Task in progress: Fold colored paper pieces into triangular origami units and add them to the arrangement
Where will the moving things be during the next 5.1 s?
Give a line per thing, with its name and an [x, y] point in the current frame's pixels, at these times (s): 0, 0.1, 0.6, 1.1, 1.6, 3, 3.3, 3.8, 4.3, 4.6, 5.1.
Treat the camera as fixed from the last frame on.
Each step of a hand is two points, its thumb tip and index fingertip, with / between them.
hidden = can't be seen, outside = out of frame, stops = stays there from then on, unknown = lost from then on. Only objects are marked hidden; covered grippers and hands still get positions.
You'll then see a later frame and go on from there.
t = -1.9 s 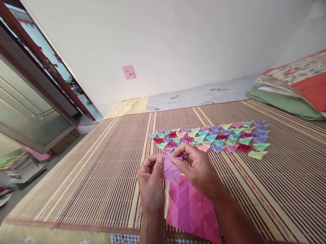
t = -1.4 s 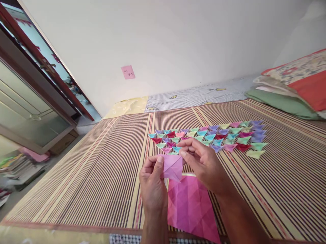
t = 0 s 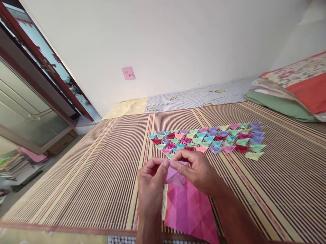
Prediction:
light pink origami paper: [176, 173] [174, 170] [176, 170] [180, 171] [166, 152] [166, 162] [169, 163] [170, 164] [171, 166] stops
left hand: [169, 160]/[169, 165] [165, 159]/[165, 164] [166, 162]/[165, 167] [171, 162]/[173, 171] [160, 157]/[159, 160] [171, 163]/[168, 162] [173, 165]/[171, 166] [172, 165]/[169, 165] [174, 168]/[172, 168] [176, 170]/[172, 170] [178, 171]/[172, 169]
right hand: [168, 162]/[174, 170] [168, 162]/[174, 168] [176, 155]/[181, 168] [175, 160]/[180, 168] [180, 150]/[176, 144] [173, 158]/[175, 166] [171, 159]/[175, 162] [176, 158]/[177, 159] [177, 163]/[181, 166] [177, 160]/[181, 166] [176, 161]/[174, 158]

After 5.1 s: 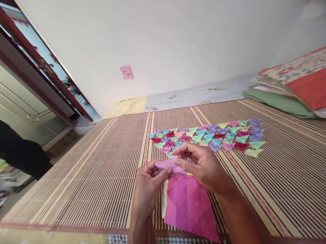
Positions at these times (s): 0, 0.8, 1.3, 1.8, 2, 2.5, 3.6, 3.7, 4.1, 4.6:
light pink origami paper: [171, 166] [166, 162] [164, 159] [164, 156] [164, 158] [166, 161] [165, 159] [165, 160] [168, 166] [168, 163]
left hand: [177, 169]/[171, 168] [169, 165]/[164, 165] [166, 161]/[166, 169] [161, 159]/[160, 162] [161, 159]/[160, 160] [163, 160]/[162, 163] [171, 161]/[167, 161] [172, 162]/[169, 162] [174, 165]/[172, 169] [172, 165]/[170, 170]
right hand: [175, 159]/[173, 157] [169, 158]/[177, 170] [167, 158]/[178, 170] [169, 157]/[176, 167] [168, 158]/[174, 168] [169, 156]/[175, 165] [171, 155]/[178, 162] [171, 155]/[177, 163] [169, 157]/[172, 161] [173, 152]/[174, 164]

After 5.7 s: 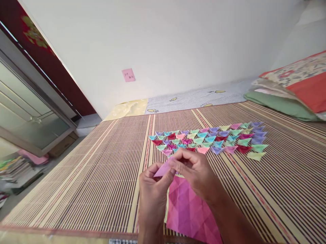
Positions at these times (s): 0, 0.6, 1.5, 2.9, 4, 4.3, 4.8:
light pink origami paper: [166, 169] [177, 159] [170, 164] [173, 158] [178, 162] [173, 161] [172, 161]
left hand: [176, 168]/[173, 171] [152, 161]/[154, 164] [176, 166]/[175, 162] [169, 152]/[168, 158] [179, 156]/[178, 154] [169, 153]/[169, 150] [166, 153]/[171, 149]
right hand: [170, 161]/[171, 166] [180, 151]/[184, 163] [175, 157]/[178, 161] [176, 158]/[183, 164] [182, 157]/[168, 153] [181, 157]/[170, 160] [175, 154]/[174, 157]

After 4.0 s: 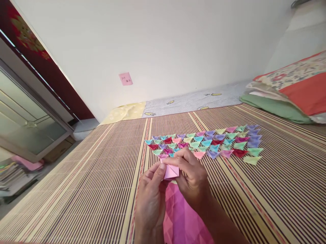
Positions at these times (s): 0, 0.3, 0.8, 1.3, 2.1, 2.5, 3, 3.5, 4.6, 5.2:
light pink origami paper: [171, 170] [166, 169] [166, 169] [165, 170] [171, 175] [173, 172] [172, 184] [160, 172] [160, 174] [155, 174]
left hand: [171, 164]/[171, 162] [162, 161]/[163, 157] [160, 161]/[165, 156] [169, 165]/[168, 163] [177, 175]/[174, 180] [175, 176]/[171, 184] [175, 177]/[173, 181] [160, 168]/[160, 169] [153, 166]/[154, 165] [151, 170]/[150, 167]
right hand: [176, 165]/[161, 161] [174, 165]/[163, 168] [168, 162]/[167, 165] [171, 160]/[171, 168] [173, 159]/[175, 170] [175, 156]/[177, 167] [168, 166]/[172, 176] [163, 166]/[169, 176] [158, 171]/[166, 179] [164, 173]/[155, 166]

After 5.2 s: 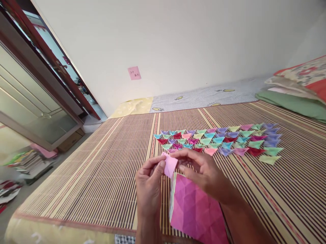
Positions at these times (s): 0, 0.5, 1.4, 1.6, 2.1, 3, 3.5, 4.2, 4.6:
light pink origami paper: [170, 165] [171, 167] [174, 171] [173, 171] [175, 172] [172, 169] [179, 173] [172, 153] [180, 151]
left hand: [165, 161]/[164, 158] [176, 175]/[170, 162] [173, 163]/[171, 168] [171, 163]/[168, 165] [178, 167]/[169, 160] [172, 163]/[173, 168] [175, 168]/[175, 173] [173, 160]/[172, 166] [185, 157]/[185, 160]
right hand: [178, 165]/[169, 158] [178, 165]/[175, 171] [174, 161]/[178, 171] [173, 161]/[179, 170] [175, 160]/[177, 170] [172, 162]/[176, 173] [177, 158]/[181, 169] [181, 155]/[185, 165] [190, 149]/[192, 161]

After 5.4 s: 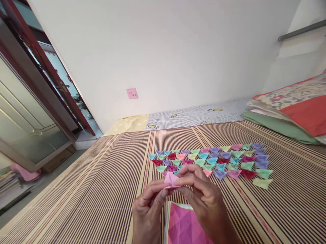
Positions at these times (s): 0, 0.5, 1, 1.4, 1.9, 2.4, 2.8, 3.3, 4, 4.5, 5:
light pink origami paper: [171, 181] [169, 180] [172, 182] [172, 188] [176, 189] [177, 196] [171, 190] [172, 195] [170, 188] [174, 191] [166, 189]
left hand: [168, 187]/[169, 185] [167, 187]/[163, 180] [167, 185]/[165, 181] [169, 187]/[167, 186] [178, 190]/[172, 183] [181, 192]/[181, 198] [169, 185]/[170, 192] [169, 187]/[169, 195] [168, 185]/[166, 185] [170, 186]/[171, 182] [164, 185]/[163, 180]
right hand: [178, 183]/[172, 184] [178, 186]/[175, 190] [180, 184]/[183, 192] [174, 183]/[170, 182] [179, 178]/[180, 190] [175, 186]/[179, 198] [171, 187]/[177, 202] [177, 184]/[181, 199] [173, 187]/[172, 192] [175, 185]/[166, 188] [169, 186]/[164, 184]

